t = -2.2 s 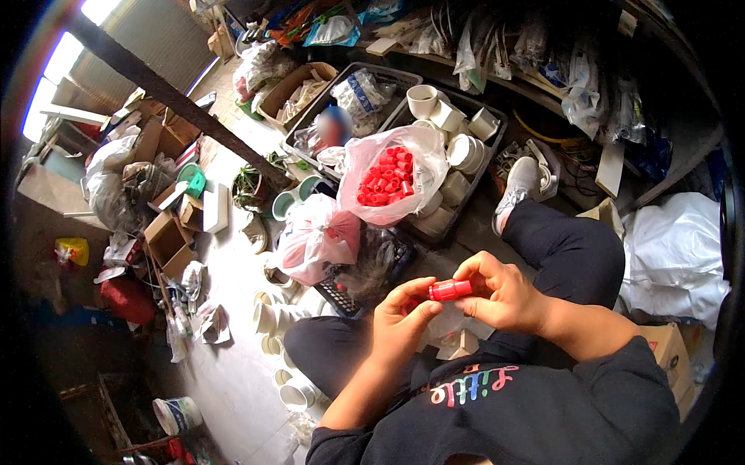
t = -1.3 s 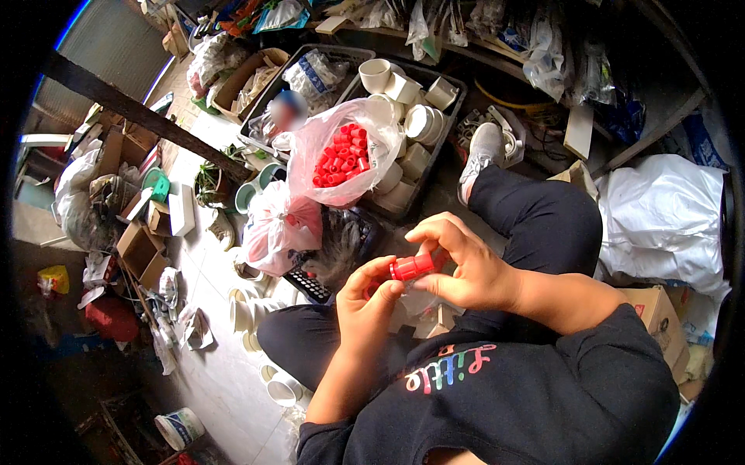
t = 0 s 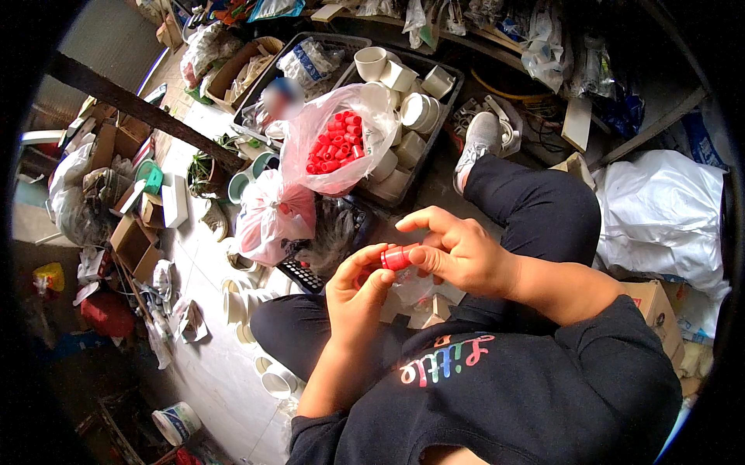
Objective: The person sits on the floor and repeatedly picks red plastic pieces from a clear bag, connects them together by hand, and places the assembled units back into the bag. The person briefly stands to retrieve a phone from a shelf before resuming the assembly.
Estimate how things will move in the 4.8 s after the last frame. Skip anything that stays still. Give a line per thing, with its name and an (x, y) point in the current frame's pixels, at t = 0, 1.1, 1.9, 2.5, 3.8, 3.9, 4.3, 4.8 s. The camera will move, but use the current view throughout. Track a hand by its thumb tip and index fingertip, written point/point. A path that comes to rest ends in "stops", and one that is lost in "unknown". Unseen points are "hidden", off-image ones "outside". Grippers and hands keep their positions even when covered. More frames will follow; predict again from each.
red plastic pipe fitting: (399, 257) (375, 193) hidden hidden hidden hidden hidden hidden
left hand: (393, 271)/(385, 245) (374, 226)/(368, 203) (338, 200)/(339, 188) (344, 191)/(347, 180) stops
right hand: (417, 269)/(406, 231) (382, 198)/(388, 186) (338, 124)/(327, 124) (337, 143)/(325, 136) (335, 130)/(323, 122) (338, 135)/(327, 126) (330, 184)/(306, 168) (353, 146)/(353, 151)

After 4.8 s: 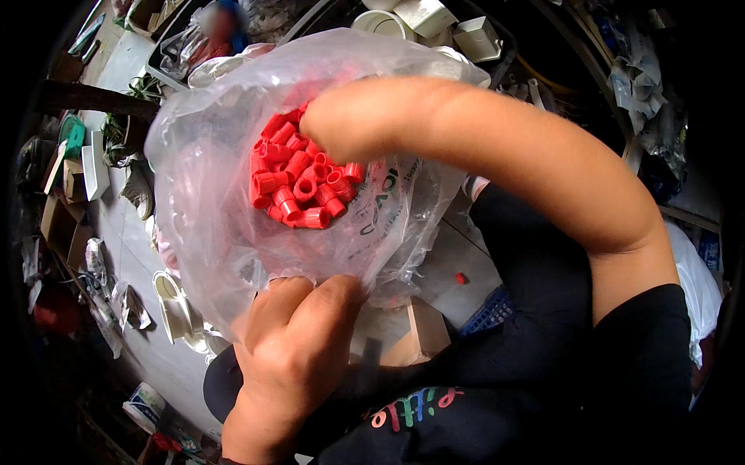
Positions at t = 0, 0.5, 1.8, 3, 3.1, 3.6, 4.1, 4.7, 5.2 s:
clear plastic bag of red fittings: (305, 174) (296, 173) (310, 176) (334, 186) (344, 180) stops
red plastic pipe fitting: hidden hidden hidden hidden (316, 154) (463, 366) (493, 460) (494, 439) (461, 416)
red plastic threaded nut: hidden hidden hidden hidden hidden (349, 409) (456, 428) (460, 424) (435, 395)
left hand: (338, 299)/(344, 289) (339, 290)/(338, 285) (343, 298)/(349, 285) (377, 326)/(346, 305) (386, 349)/(346, 322) (315, 400)/(372, 397) (438, 442)/(444, 413) (456, 432)/(452, 424) (434, 411)/(446, 379)
right hand: (345, 147)/(341, 149) (312, 84)/(306, 83) (303, 111)/(295, 88) (320, 140)/(304, 124) (322, 171)/(306, 162) (487, 390)/(435, 337) (495, 454)/(497, 464) (501, 430)/(509, 446) (491, 429)/(482, 453)

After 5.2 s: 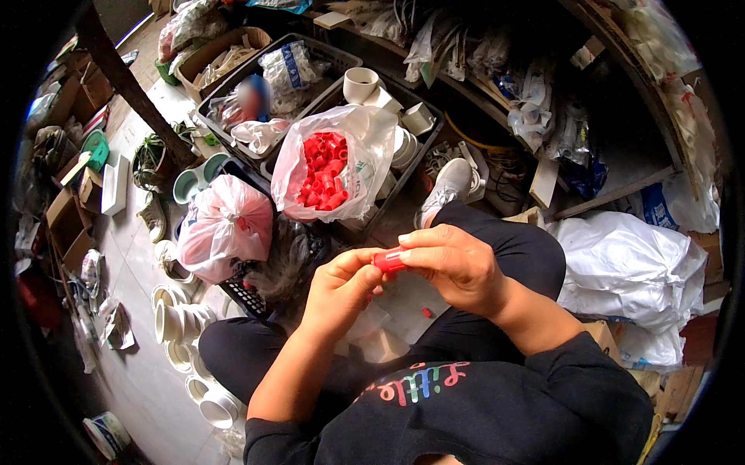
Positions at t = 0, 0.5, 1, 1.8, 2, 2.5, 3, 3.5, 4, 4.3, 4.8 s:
left hand: (380, 270)/(386, 255) (391, 279)/(388, 253) (393, 283)/(384, 246) (390, 280)/(383, 247) (391, 280)/(383, 248) (390, 281)/(383, 249) (389, 281)/(382, 248) (388, 276)/(380, 246) (383, 271)/(379, 244) (385, 275)/(380, 252) (364, 258)/(357, 241)
right hand: (418, 267)/(406, 255) (416, 272)/(413, 252) (417, 260)/(413, 252) (409, 273)/(407, 231) (409, 270)/(408, 232) (414, 263)/(412, 228) (411, 281)/(408, 240) (408, 277)/(406, 239) (402, 277)/(404, 238) (399, 269)/(390, 257) (320, 183)/(323, 174)

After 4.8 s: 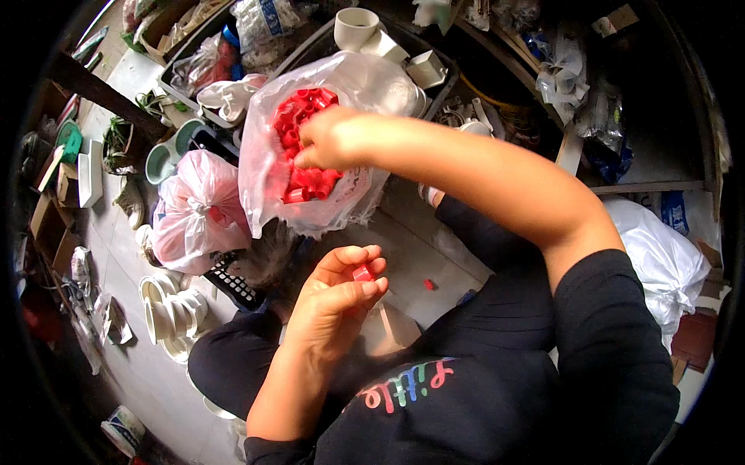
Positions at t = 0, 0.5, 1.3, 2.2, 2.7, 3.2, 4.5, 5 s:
red plastic pipe fitting: hidden hidden (366, 150) (413, 299) (410, 293) (410, 284) (414, 294) (414, 296)
red plastic threaded nut: (363, 274) (360, 269) (381, 279) (380, 291) (380, 293) (381, 292) stops
left hand: (369, 279)/(359, 254) (352, 270)/(360, 256) (377, 287)/(381, 255) (375, 302)/(380, 266) (387, 315)/(372, 278) (386, 312)/(372, 272) (388, 314)/(376, 278) (387, 314)/(375, 281)
right hand: (305, 161)/(309, 147) (301, 127)/(302, 124) (364, 157)/(344, 155) (430, 308)/(425, 294) (426, 310)/(422, 288) (421, 309)/(418, 263) (422, 320)/(414, 257) (421, 314)/(416, 254)

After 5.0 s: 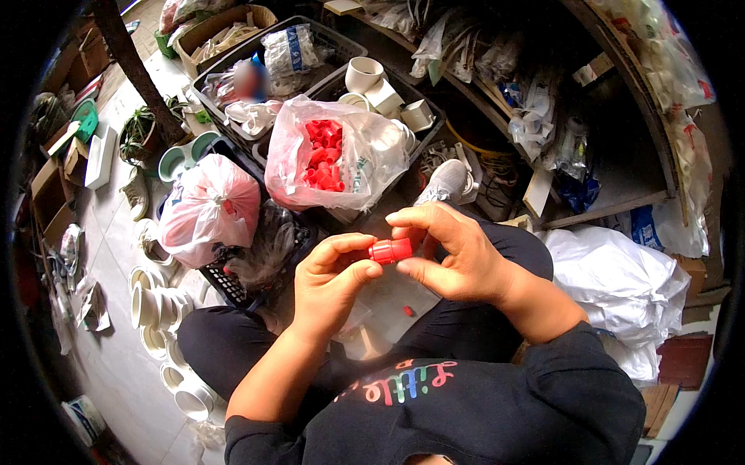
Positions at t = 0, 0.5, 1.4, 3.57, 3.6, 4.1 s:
clear plastic bag of red fittings: (334, 153) (334, 153) (334, 153) (314, 159) (314, 159) (323, 165)
left hand: (376, 269)/(368, 241) (374, 269)/(366, 242) (303, 158)/(272, 116) (277, 125)/(266, 112) (279, 124)/(267, 110) (269, 123)/(265, 108)
right hand: (402, 259)/(400, 215) (402, 265)/(399, 230) (329, 184)/(324, 175) (297, 152)/(294, 140) (296, 152)/(293, 139) (265, 165)/(265, 147)

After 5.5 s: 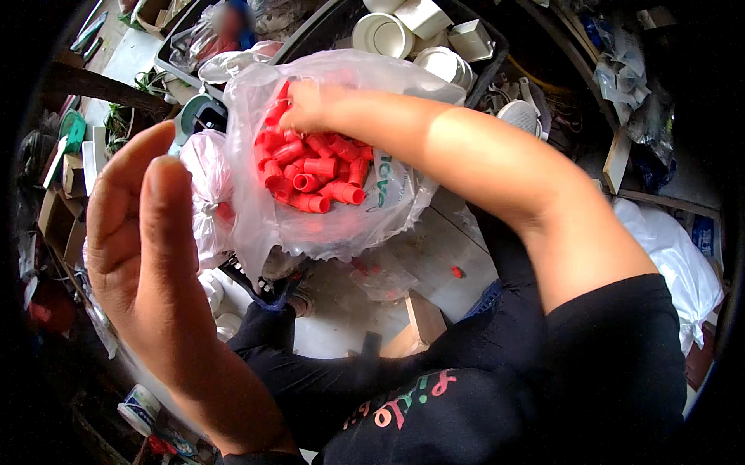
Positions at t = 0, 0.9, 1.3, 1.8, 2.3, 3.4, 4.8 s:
red plastic pipe fitting: hidden (530, 428) (529, 404) (503, 401) (507, 405) (491, 396) (495, 392)
red plastic threaded nut: hidden (409, 379) (480, 406) (476, 412) (480, 413) (471, 400) (465, 394)
left hand: (162, 167)/(164, 137) (411, 386)/(405, 362) (479, 422)/(474, 387) (476, 421)/(475, 398) (483, 420)/(483, 398) (477, 410)/(474, 380) (468, 406)/(464, 374)
right hand: (289, 122)/(295, 116) (532, 435)/(539, 415) (532, 409)/(533, 398) (507, 407)/(514, 399) (516, 414)/(513, 404) (509, 408)/(512, 359) (506, 408)/(509, 371)

